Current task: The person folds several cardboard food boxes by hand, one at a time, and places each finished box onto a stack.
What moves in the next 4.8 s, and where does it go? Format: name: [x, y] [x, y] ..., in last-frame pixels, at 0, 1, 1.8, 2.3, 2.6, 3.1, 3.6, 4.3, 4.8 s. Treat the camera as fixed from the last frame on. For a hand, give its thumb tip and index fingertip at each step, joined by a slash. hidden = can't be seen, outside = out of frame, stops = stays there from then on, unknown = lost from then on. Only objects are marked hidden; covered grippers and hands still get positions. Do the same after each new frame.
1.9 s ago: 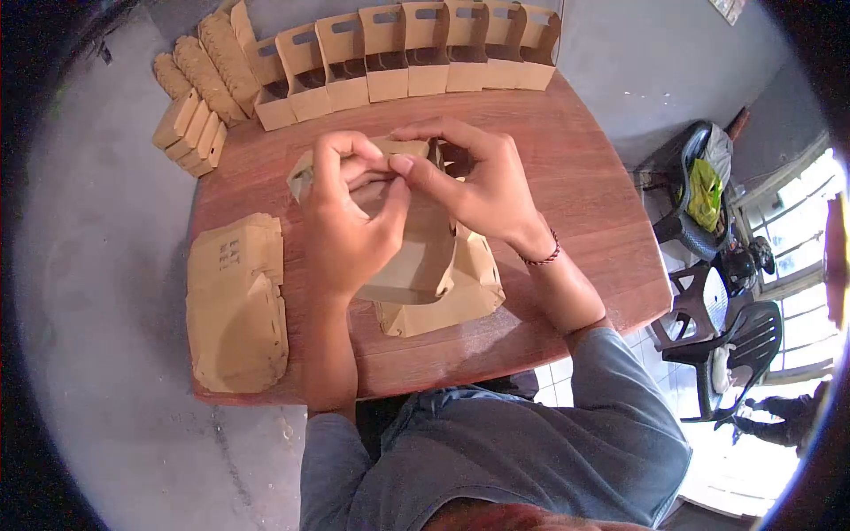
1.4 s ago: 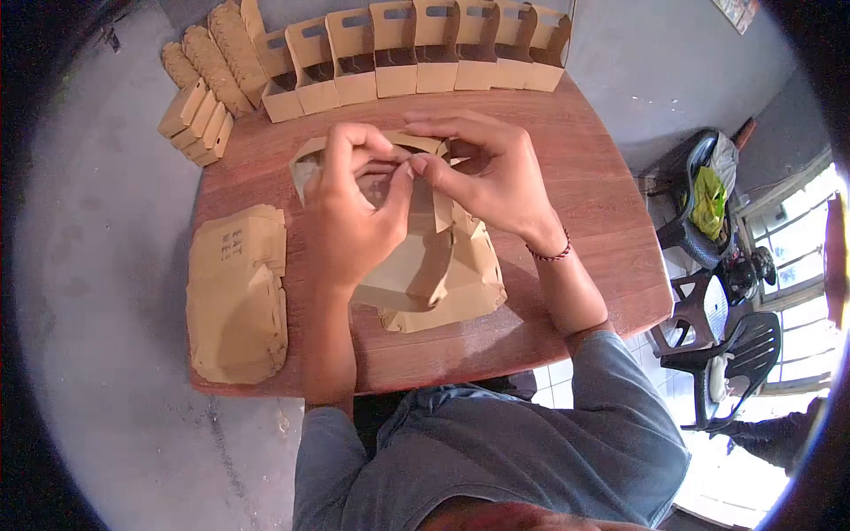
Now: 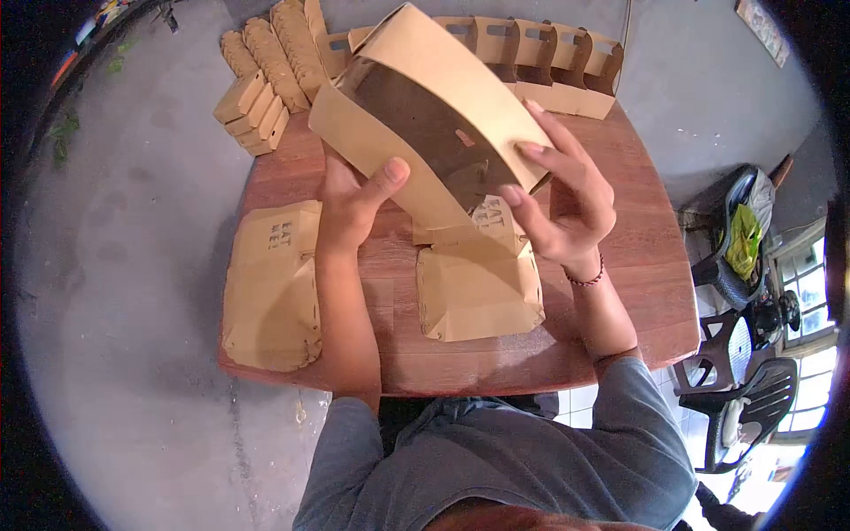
brown cardboard EAT ME! food box: [428, 117] [408, 116] [399, 129] [393, 139] [391, 141] [401, 111] [427, 138] [392, 128] [373, 141]
left hand: [400, 163]/[359, 107] [366, 164]/[333, 107] [388, 157]/[317, 103] [400, 158]/[326, 92] [396, 148]/[322, 93] [383, 155]/[377, 109] [408, 140]/[407, 115] [349, 124]/[378, 103] [309, 155]/[348, 113]
right hand: [502, 187]/[522, 141] [496, 187]/[516, 124] [468, 211]/[473, 165] [456, 217]/[458, 174] [451, 218]/[449, 179] [447, 225]/[428, 199] [459, 179]/[468, 129] [455, 187]/[499, 114] [447, 218]/[462, 176]

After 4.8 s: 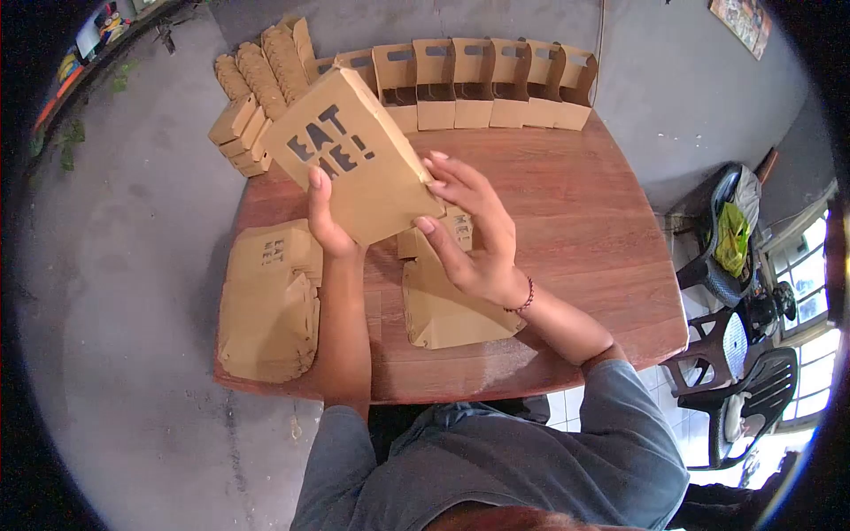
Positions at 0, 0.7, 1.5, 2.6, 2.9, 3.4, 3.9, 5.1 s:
brown cardboard EAT ME! food box: [353, 159] [340, 190] [327, 212] [392, 179] [323, 174] [287, 152] stops
left hand: [299, 173]/[333, 135] [297, 228]/[322, 157] [283, 251]/[305, 181] [344, 201]/[348, 195] [390, 215]/[387, 237] [400, 225]/[392, 222] [410, 236]/[394, 221] [416, 227]/[389, 216]
right hand: [420, 224]/[429, 187] [428, 235]/[437, 207] [413, 253]/[416, 229] [413, 188]/[415, 146] [322, 162]/[328, 165] [284, 149]/[289, 155] [275, 171]/[287, 146] [484, 219]/[495, 198]

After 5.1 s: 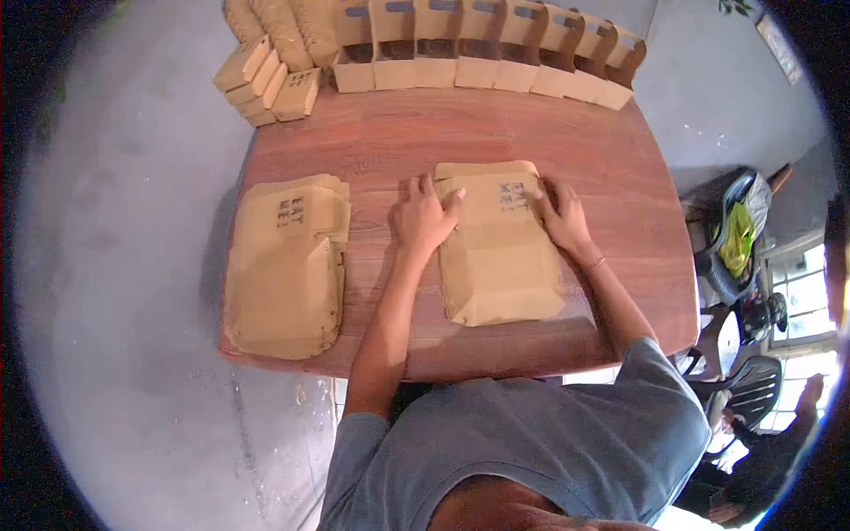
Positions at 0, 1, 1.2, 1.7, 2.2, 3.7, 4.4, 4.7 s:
brown cardboard EAT ME! food box: [498, 239] [498, 239] [498, 239] [497, 237] [495, 237] [572, 90] [477, 192] [465, 200]
left hand: [460, 194]/[428, 178] [518, 320]/[540, 282] [526, 320]/[542, 291] [538, 312]/[551, 292] [535, 323]/[548, 287] [547, 333]/[562, 274] [503, 261]/[507, 209] [450, 235]/[472, 206]
right hand: [536, 193]/[545, 171] [533, 216]/[536, 192] [534, 215]/[537, 191] [534, 213]/[538, 190] [534, 216]/[538, 191] [654, 124]/[665, 109] [541, 233]/[529, 206] [504, 281]/[485, 245]

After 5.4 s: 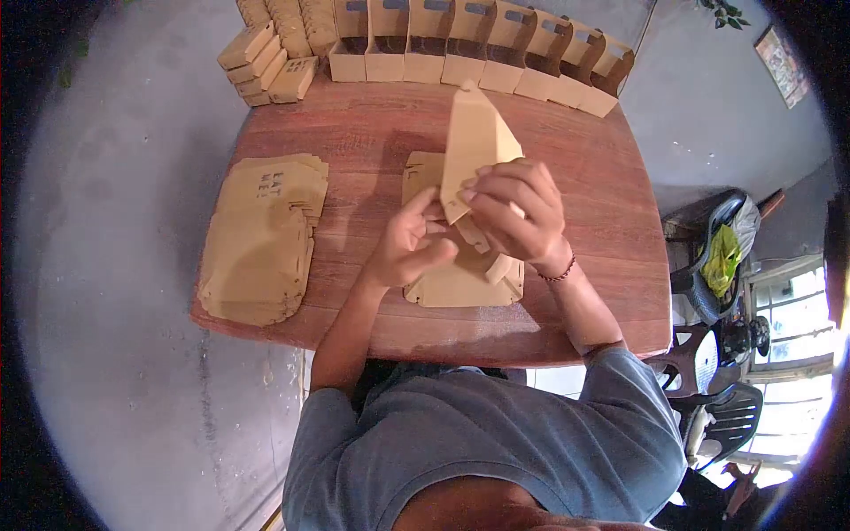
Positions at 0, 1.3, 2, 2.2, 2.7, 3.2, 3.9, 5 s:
brown cardboard EAT ME! food box: [478, 166] [509, 187] [515, 195] [517, 192] [511, 199] [499, 171] [510, 110] [529, 127]
left hand: [449, 240]/[461, 194] [520, 165]/[509, 168] [526, 182]/[514, 182] [524, 179]/[513, 179] [524, 200]/[522, 188] [507, 199]/[513, 186] [515, 137]/[500, 113] [511, 119]/[505, 108]
right hand: [475, 219]/[472, 196] [542, 187]/[546, 172] [547, 197]/[557, 188] [545, 187]/[557, 176] [539, 204]/[550, 175] [523, 209]/[542, 199] [542, 157]/[562, 164] [536, 135]/[530, 136]

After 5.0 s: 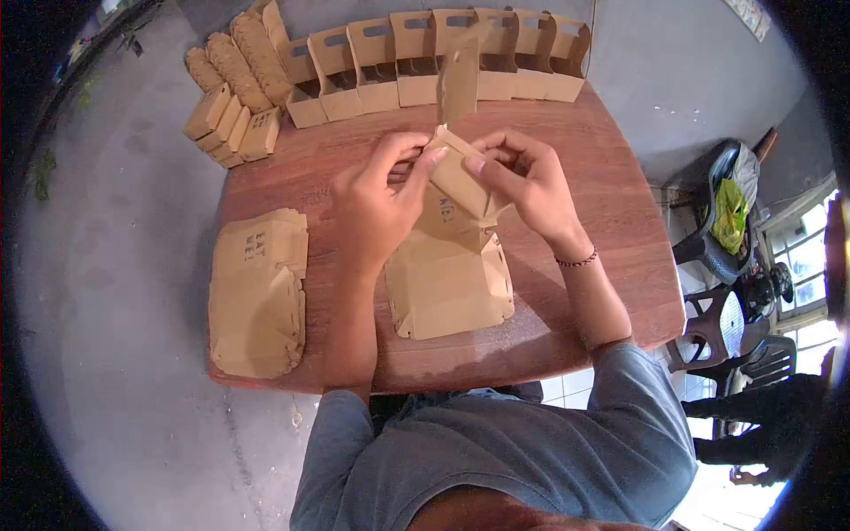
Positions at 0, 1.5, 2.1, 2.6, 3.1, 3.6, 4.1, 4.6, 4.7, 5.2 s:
brown cardboard EAT ME! food box: [462, 153] [474, 152] [486, 158] [297, 110] [359, 108] [400, 105] [406, 143] [387, 121] [389, 122] [374, 135]
left hand: [437, 151]/[430, 140] [439, 190]/[455, 167] [439, 178]/[434, 153] [250, 162]/[227, 142] [306, 158]/[303, 123] [344, 157]/[347, 157] [428, 164]/[425, 166] [437, 162]/[431, 160] stops
right hand: [472, 158]/[470, 159] [475, 156]/[470, 155] [462, 179]/[477, 151] [520, 149]/[516, 97] [454, 182]/[469, 120] [505, 134]/[510, 112] [462, 193]/[444, 180] [453, 184]/[459, 174] [457, 182]/[466, 175] [456, 178]/[462, 168]

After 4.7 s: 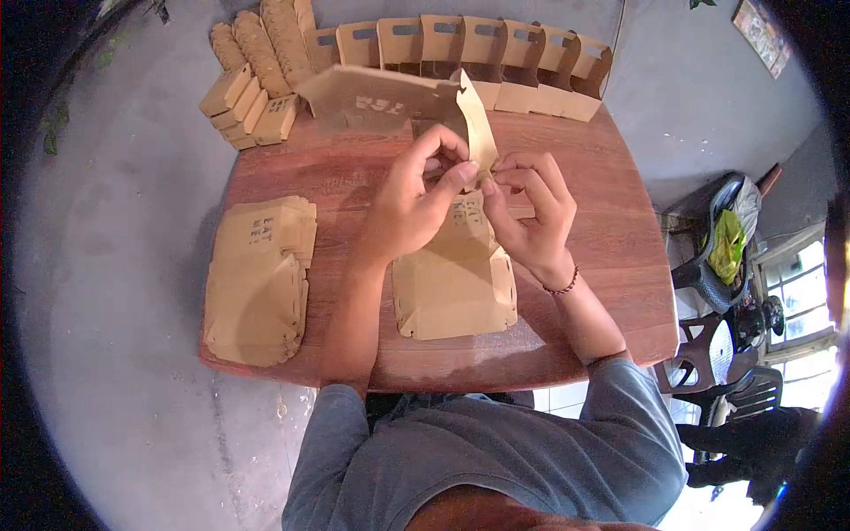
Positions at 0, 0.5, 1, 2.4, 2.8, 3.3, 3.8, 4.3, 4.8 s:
brown cardboard EAT ME! food box: [428, 119] [412, 130] [426, 133] [447, 159] [446, 161] [458, 160] [454, 151] [448, 145] [436, 144]
left hand: [474, 166]/[466, 164] [470, 165]/[463, 164] [478, 170]/[465, 159] [458, 169]/[460, 164] [454, 171]/[454, 172] [468, 183]/[466, 186] [474, 186]/[481, 171] [472, 179]/[473, 168] [471, 184]/[464, 162]
right hand: [486, 186]/[496, 180] [485, 182]/[494, 173] [486, 187]/[490, 181] [485, 168]/[491, 151] [481, 183]/[485, 168] [496, 203]/[498, 193] [492, 187]/[499, 173] [478, 189]/[484, 175] [483, 186]/[487, 176]

